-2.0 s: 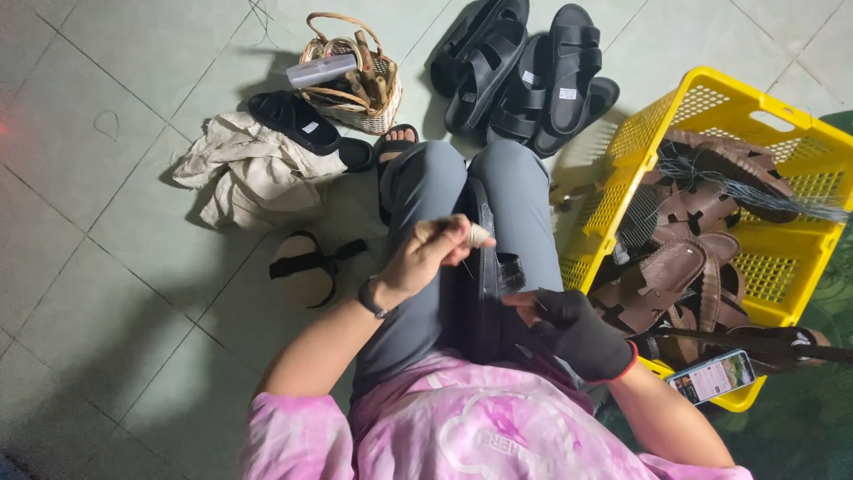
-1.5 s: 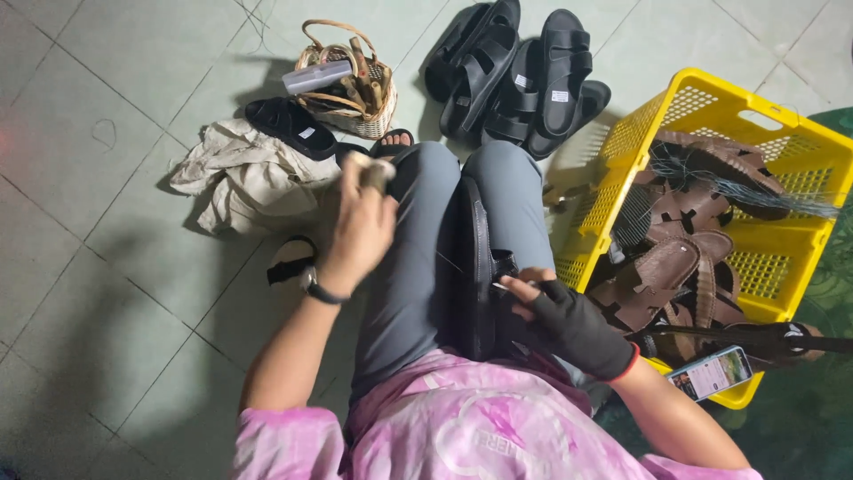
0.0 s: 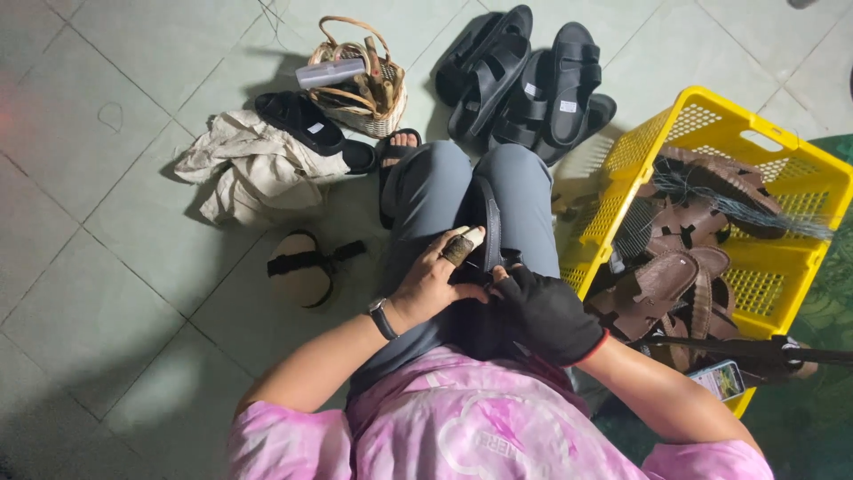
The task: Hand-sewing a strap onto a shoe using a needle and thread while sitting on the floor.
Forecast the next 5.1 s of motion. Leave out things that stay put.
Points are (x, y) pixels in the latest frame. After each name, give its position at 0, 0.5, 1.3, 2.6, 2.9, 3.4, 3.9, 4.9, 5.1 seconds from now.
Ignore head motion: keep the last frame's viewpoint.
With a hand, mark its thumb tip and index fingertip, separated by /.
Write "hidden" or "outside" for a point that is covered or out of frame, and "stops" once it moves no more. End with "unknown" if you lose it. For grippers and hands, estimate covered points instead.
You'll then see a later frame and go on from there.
sewing awl: (498, 280) (497, 280) (514, 300) (519, 291) (505, 276) stops
thin sewing thread: hidden (480, 270) (502, 297) (487, 253) (474, 229) hidden hidden hidden (483, 259)
left hand: (493, 302)/(483, 233) (466, 274)/(472, 268) (498, 288)/(483, 295) (474, 213)/(498, 238) (472, 154)/(496, 179) (496, 291)/(480, 209) (497, 300)/(482, 231) (466, 277)/(477, 281) (471, 261)/(472, 251)
right hand: (502, 309)/(491, 263) (498, 299)/(498, 271) (528, 317)/(532, 308) (526, 301)/(513, 289) (506, 279)/(493, 270) (520, 295)/(505, 261) (522, 290)/(502, 262) (499, 295)/(504, 271) (515, 293)/(510, 255)

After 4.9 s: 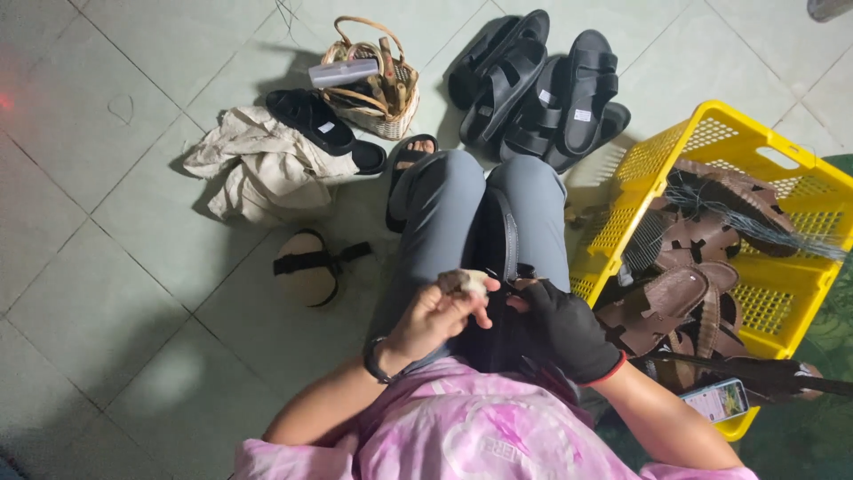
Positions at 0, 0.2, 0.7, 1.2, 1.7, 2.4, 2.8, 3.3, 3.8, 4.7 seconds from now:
black sandal: (498, 264) (501, 270) (506, 262) (506, 267) (508, 278) (505, 280) stops
sewing awl: (513, 288) (516, 287) (565, 285) (551, 273) (544, 285) (536, 301) (524, 284) stops
thin sewing thread: hidden (494, 272) (533, 289) (541, 285) (529, 282) (509, 278) (489, 244) hidden hidden hidden
left hand: (478, 292)/(489, 296) (482, 274)/(484, 264) (522, 298)/(512, 277) (529, 297)/(507, 302) (511, 321)/(498, 313) (486, 229)/(510, 247) (483, 161)/(505, 193) (516, 312)/(495, 239) (507, 310)/(490, 245) (513, 309)/(501, 242)
right hand: (509, 309)/(515, 284) (526, 308)/(522, 269) (563, 335)/(558, 312) (555, 294)/(556, 276) (613, 311)/(600, 289) (541, 308)/(527, 300) (526, 295)/(515, 283) (535, 306)/(520, 273) (536, 299)/(516, 268) (525, 298)/(519, 271)

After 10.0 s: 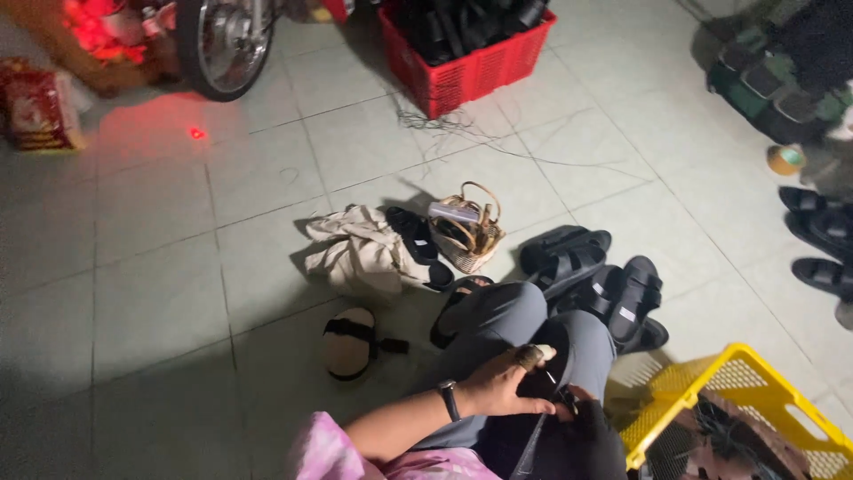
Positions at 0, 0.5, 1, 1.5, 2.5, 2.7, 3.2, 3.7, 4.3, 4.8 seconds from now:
left hand: (550, 410)/(552, 353) (548, 413)/(550, 353) (548, 412)/(551, 355) (549, 412)/(551, 354) (552, 412)/(554, 354) (552, 411)/(554, 353) (552, 412)/(556, 353) (554, 416)/(548, 351) outside/(672, 415) (546, 398)/(547, 345)

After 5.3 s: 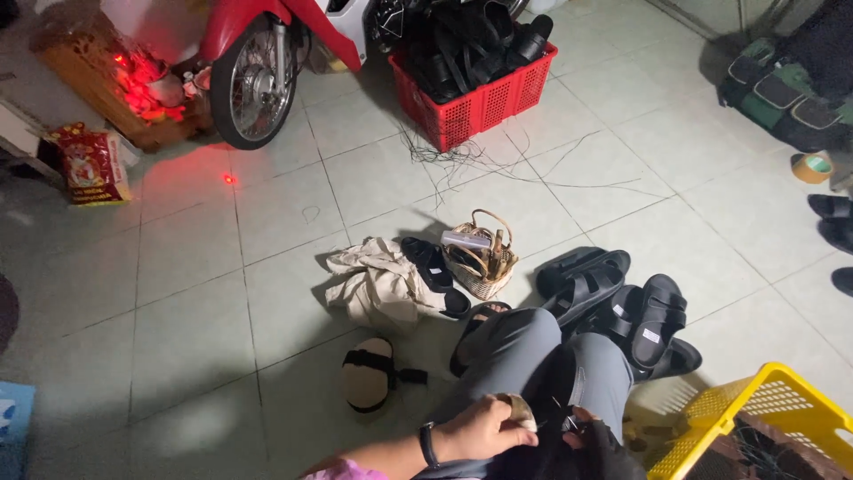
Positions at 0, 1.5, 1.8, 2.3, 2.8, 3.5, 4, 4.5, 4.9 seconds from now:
sewing awl: (569, 421) (561, 418) (559, 419) (571, 430) (577, 436) (576, 410) (585, 438) (572, 439) (566, 426)
thin sewing thread: hidden hidden hidden hidden (568, 422) (563, 406) (558, 394) hidden hidden
left hand: (537, 439)/(518, 433) (541, 420)/(540, 395) (531, 407)/(533, 385) (553, 413)/(547, 396) (567, 427)/(551, 421) (549, 420)/(522, 419) (539, 346)/(559, 371) (546, 420)/(537, 394) (539, 416)/(523, 383)
right hand: (571, 445)/(579, 411) (580, 429)/(570, 411) (564, 447)/(567, 415) (587, 476)/(569, 420) (583, 458)/(584, 442) (577, 445)/(585, 393) (584, 453)/(576, 438) (574, 448)/(566, 430) (566, 433)/(560, 421)

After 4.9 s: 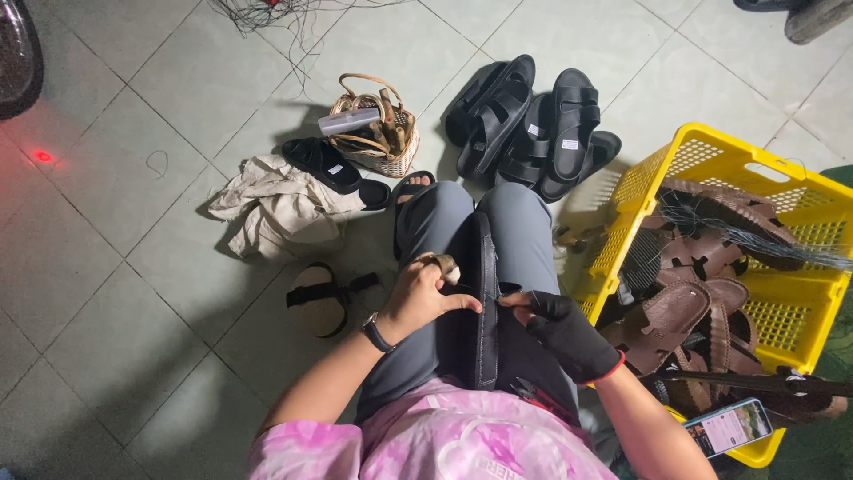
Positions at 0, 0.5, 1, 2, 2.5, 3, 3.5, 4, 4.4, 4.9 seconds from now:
sewing awl: (508, 301) (508, 294) (505, 293) (504, 301) (507, 294) (518, 300) (519, 304) (519, 308) (505, 294) (515, 280)
thin sewing thread: hidden hidden hidden hidden (485, 284) (508, 298) hidden hidden hidden hidden
left hand: (478, 306)/(453, 278) (491, 318)/(477, 256) (495, 321)/(480, 259) (470, 301)/(479, 304) (490, 298)/(482, 280) (503, 308)/(489, 311) (490, 312)/(462, 283) (424, 225)/(463, 242) (482, 299)/(453, 270) (404, 234)/(391, 232)
right hand: (509, 309)/(501, 297) (524, 316)/(511, 294) (526, 317)/(506, 292) (506, 310)/(504, 293) (523, 324)/(516, 302) (532, 325)/(532, 314) (681, 266)/(682, 236) (524, 322)/(512, 307) (500, 302)/(497, 292) (536, 313)/(521, 274)

